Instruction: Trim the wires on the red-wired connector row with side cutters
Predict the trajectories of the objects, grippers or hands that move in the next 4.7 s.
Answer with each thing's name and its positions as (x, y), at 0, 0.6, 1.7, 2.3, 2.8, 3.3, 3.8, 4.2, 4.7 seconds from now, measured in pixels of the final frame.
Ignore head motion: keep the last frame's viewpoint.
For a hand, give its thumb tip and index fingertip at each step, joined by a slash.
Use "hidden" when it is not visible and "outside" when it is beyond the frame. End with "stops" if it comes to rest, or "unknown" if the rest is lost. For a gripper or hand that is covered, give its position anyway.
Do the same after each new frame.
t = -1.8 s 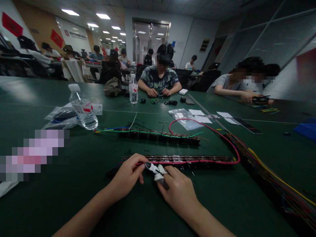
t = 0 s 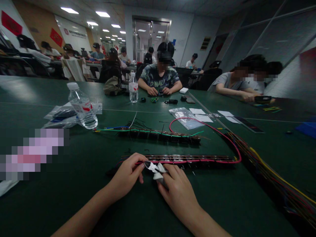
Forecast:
right hand: (161, 179)/(159, 178) (161, 179)/(160, 178) (162, 179)/(161, 178) (163, 179)/(163, 182) (166, 182)/(162, 181) (166, 183)/(163, 181) (165, 182)/(162, 182) (162, 180)/(161, 180) (162, 181)/(161, 181)

